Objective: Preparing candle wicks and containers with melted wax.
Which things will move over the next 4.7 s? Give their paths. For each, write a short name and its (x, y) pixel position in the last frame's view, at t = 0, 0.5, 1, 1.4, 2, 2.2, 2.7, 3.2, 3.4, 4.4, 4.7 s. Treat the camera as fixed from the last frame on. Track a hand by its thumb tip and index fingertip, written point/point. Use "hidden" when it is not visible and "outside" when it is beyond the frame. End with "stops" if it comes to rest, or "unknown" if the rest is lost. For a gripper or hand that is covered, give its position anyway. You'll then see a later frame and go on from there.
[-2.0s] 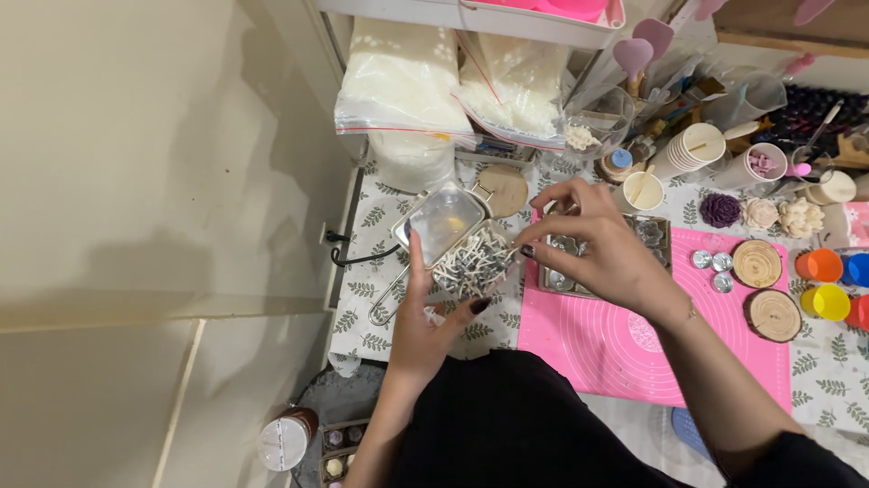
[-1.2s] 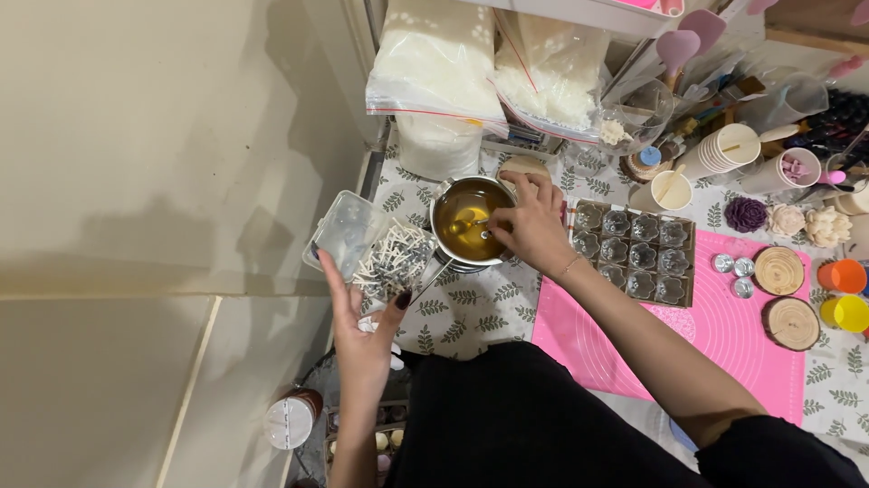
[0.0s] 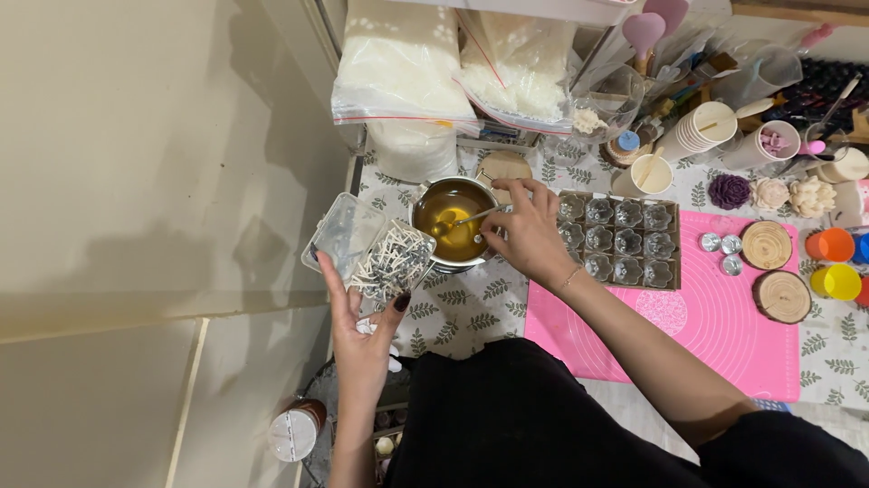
clear plastic box of wicks: (372, 252) (388, 244) (419, 236) (420, 237) (421, 235) (398, 233) (396, 237) (413, 240) (413, 239) (303, 264) (315, 259)
crumpled white tissue: (367, 328) (379, 316) (405, 310) (407, 311) (407, 307) (388, 310) (381, 308) (389, 310) (387, 309) (332, 363) (341, 359)
short wick with metal tab: (479, 237) (562, 214) hidden hidden hidden hidden hidden hidden hidden hidden hidden
left hand: (402, 299)/(314, 252) (415, 291)/(331, 242) (444, 286)/(360, 230) (445, 288)/(362, 232) (447, 286)/(363, 229) (428, 284)/(341, 231) (412, 293)/(334, 228) (432, 297)/(366, 227) (429, 298)/(365, 229) (327, 304)/(244, 272) (340, 301)/(258, 265)
right hand: (488, 236)/(489, 231) (570, 223)/(572, 218) (577, 235)/(578, 231) (573, 240)/(574, 235) (574, 241)/(575, 231) (628, 215)/(645, 198) (498, 238)/(485, 217) (478, 254)/(468, 238) (475, 253)/(469, 240) (454, 228)/(450, 221) (454, 228)/(450, 222)

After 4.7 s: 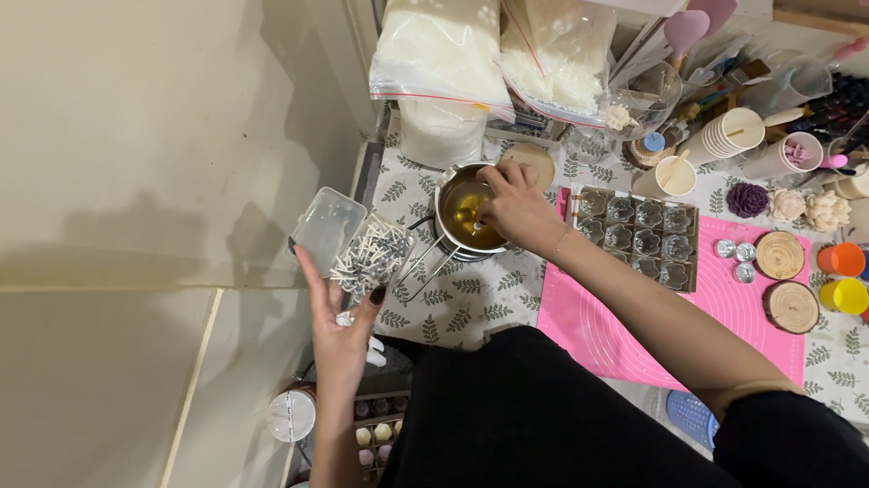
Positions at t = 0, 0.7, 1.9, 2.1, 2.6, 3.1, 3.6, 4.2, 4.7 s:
clear plastic box of wicks: (352, 245) (366, 242) (442, 224) (446, 224) (408, 220) (358, 233) (386, 209) (417, 205) (482, 239)
cardboard tray of small glasses: (633, 240) (633, 240) (633, 240) (633, 240) (633, 240) (633, 240) (632, 251) (602, 291) (577, 282)
crumpled white tissue: (373, 350) (387, 347) (448, 326) (451, 330) (428, 331) (391, 344) (406, 319) (428, 314) (447, 298)
short wick with metal tab: (478, 224) (501, 230) hidden hidden hidden hidden hidden hidden hidden
left hand: (376, 291)/(292, 247) (396, 289)/(309, 241) (464, 280)/(383, 211) (467, 280)/(388, 211) (433, 282)/(352, 216) (394, 290)/(297, 235) (411, 262)/(321, 207) (438, 265)/(356, 197) (477, 298)/(431, 210)
right hand: (484, 224)/(480, 217) (511, 233)/(512, 226) (614, 247)/(617, 244) (616, 249)/(618, 244) (524, 286)/(534, 265) (625, 270)/(633, 272) (613, 288)/(603, 286) (621, 335)/(616, 333) (619, 300)/(619, 283)

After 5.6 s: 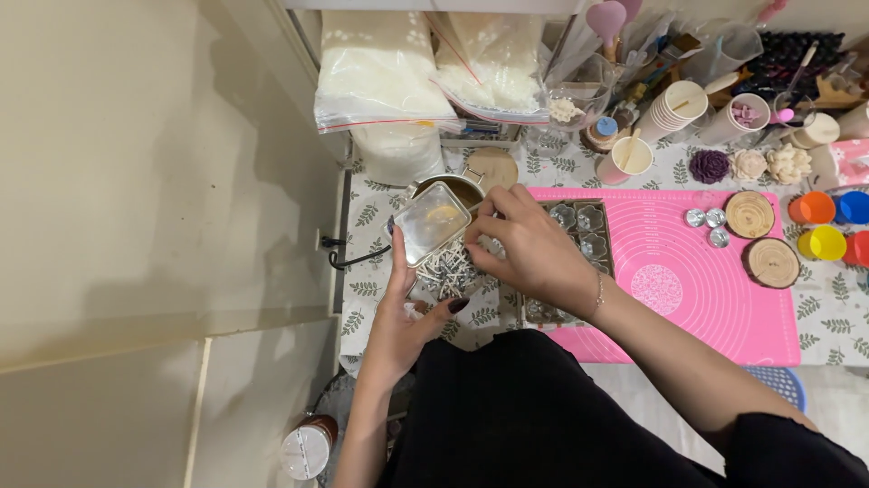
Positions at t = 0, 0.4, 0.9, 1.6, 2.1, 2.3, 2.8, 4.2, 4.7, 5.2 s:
clear plastic box of wicks: (440, 247) (416, 240) (349, 242) (349, 246) (360, 245) (365, 243) (378, 241) (369, 243) (427, 236) (430, 241)
crumpled white tissue: hidden hidden (345, 311) (341, 317) (350, 314) (353, 310) (367, 307) (360, 310) hidden hidden
short wick with metal tab: hidden (462, 230) (460, 219) (459, 225) (470, 225) (506, 203) (530, 221) stops
left hand: (454, 305)/(390, 225) (426, 298)/(357, 226) (378, 290)/(289, 238) (377, 296)/(288, 245) (388, 290)/(299, 239) (394, 285)/(304, 236) (403, 286)/(317, 232) (397, 289)/(307, 236) (443, 293)/(370, 222) (447, 297)/(374, 228)
right hand: (476, 250)/(478, 241) (478, 234)/(475, 225) (468, 213)/(464, 206) (466, 229)/(461, 221) (480, 226)/(476, 220) (519, 211)/(515, 201) (539, 226)/(539, 219) (562, 188)/(566, 173) (493, 235)/(472, 216) (482, 233)/(474, 221)

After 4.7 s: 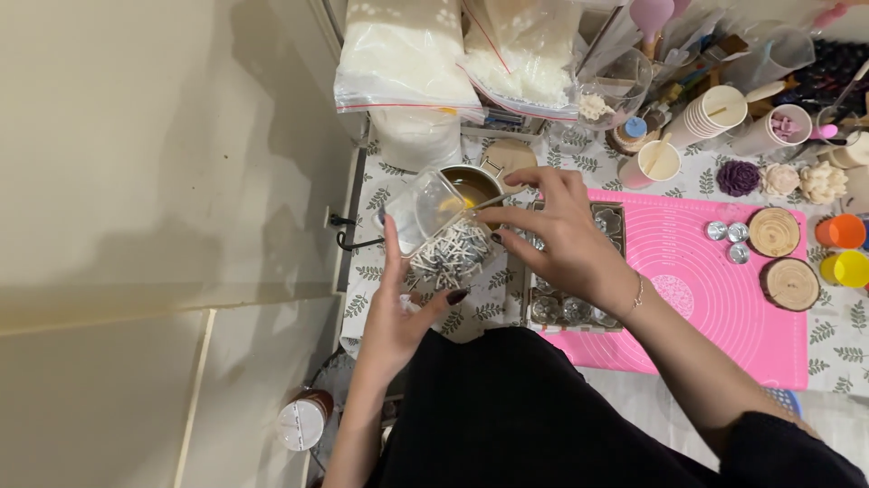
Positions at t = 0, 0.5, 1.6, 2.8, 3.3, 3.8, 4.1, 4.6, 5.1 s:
clear plastic box of wicks: (436, 236) (438, 242) (353, 251) (396, 233) (395, 236) (395, 237) (434, 244) (463, 242) (463, 240)
crumpled white tissue: hidden hidden (339, 323) (375, 304) (373, 308) (374, 308) (393, 309) (426, 310) (423, 308)
short wick with metal tab: hidden (481, 231) (465, 214) (582, 217) (576, 218) (578, 217) hidden hidden hidden
left hand: (448, 297)/(377, 217) (451, 302)/(380, 223) (376, 301)/(291, 244) (417, 289)/(332, 221) (415, 291)/(330, 224) (416, 291)/(330, 224) (442, 303)/(370, 223) (469, 307)/(405, 219) (469, 303)/(400, 219)
right hand: (505, 241)/(486, 220) (495, 239)/(487, 226) (477, 214)/(476, 207) (587, 217)/(587, 211) (580, 223)/(579, 217) (585, 218)/(582, 211) (583, 226)/(579, 200) (537, 265)/(528, 247) (533, 253)/(528, 238)

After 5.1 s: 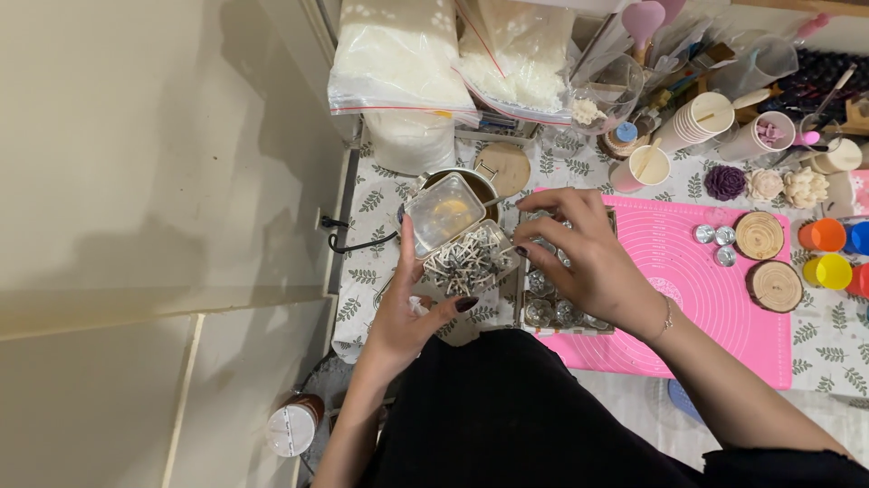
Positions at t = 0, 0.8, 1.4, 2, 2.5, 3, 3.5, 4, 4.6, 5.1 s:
clear plastic box of wicks: (458, 239) (360, 242) (359, 251) (367, 243) (386, 236) (406, 232) (406, 235) (425, 249) (453, 246) (452, 248)
crumpled white tissue: (417, 305) (343, 314) (341, 320) (347, 314) (362, 304) (381, 299) (380, 300) (394, 315) hidden hidden
short wick with metal tab: (509, 248) (483, 213) (468, 223) (481, 223) (593, 229) (575, 257) (571, 255) hidden hidden hidden
left hand: (463, 301)/(396, 216) (379, 300)/(302, 232) (374, 303)/(297, 239) (385, 297)/(307, 233) (404, 288)/(324, 221) (422, 286)/(345, 213) (423, 288)/(344, 216) (430, 306)/(364, 225) (467, 312)/(400, 224) (471, 314)/(410, 222)
right hand: (527, 253)/(522, 238) (498, 210)/(498, 204) (473, 222)/(473, 216) (496, 224)/(495, 218) (600, 232)/(600, 225) (576, 260)/(576, 254) (574, 260)/(575, 254) (555, 250)/(553, 224) (501, 267)/(485, 250) (469, 269)/(458, 255)

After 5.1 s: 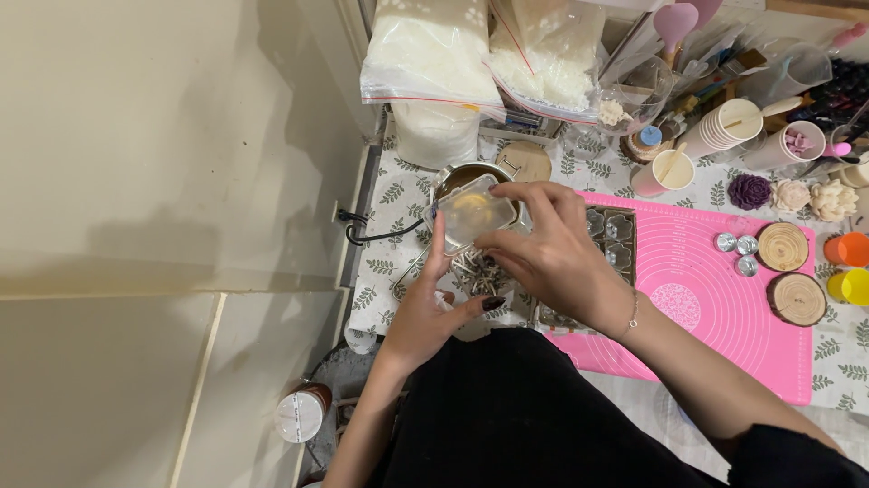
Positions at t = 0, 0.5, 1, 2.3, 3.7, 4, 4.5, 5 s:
clear plastic box of wicks: (475, 239) (470, 238) (384, 240) (394, 233) (448, 226) (447, 226) (457, 227) (499, 235)
crumpled white tissue: hidden hidden (365, 303) (369, 294) (415, 288) (415, 286) (422, 288) hidden
short wick with metal tab: hidden (472, 251) (487, 205) (588, 242) (611, 235) (612, 233) (615, 233) hidden
left hand: (493, 303)/(435, 212) (486, 301)/(427, 211) (405, 297)/(340, 225) (409, 281)/(337, 212) (454, 284)/(395, 198) (450, 283)/(395, 197) (459, 284)/(403, 198) (502, 305)/(452, 204)
right hand: (493, 259)/(484, 244) (486, 256)/(479, 242) (501, 208)/(499, 198) (592, 249)/(593, 241) (610, 236)/(615, 233) (610, 239)/(614, 233) (641, 231)/(649, 218) (573, 270)/(564, 243)

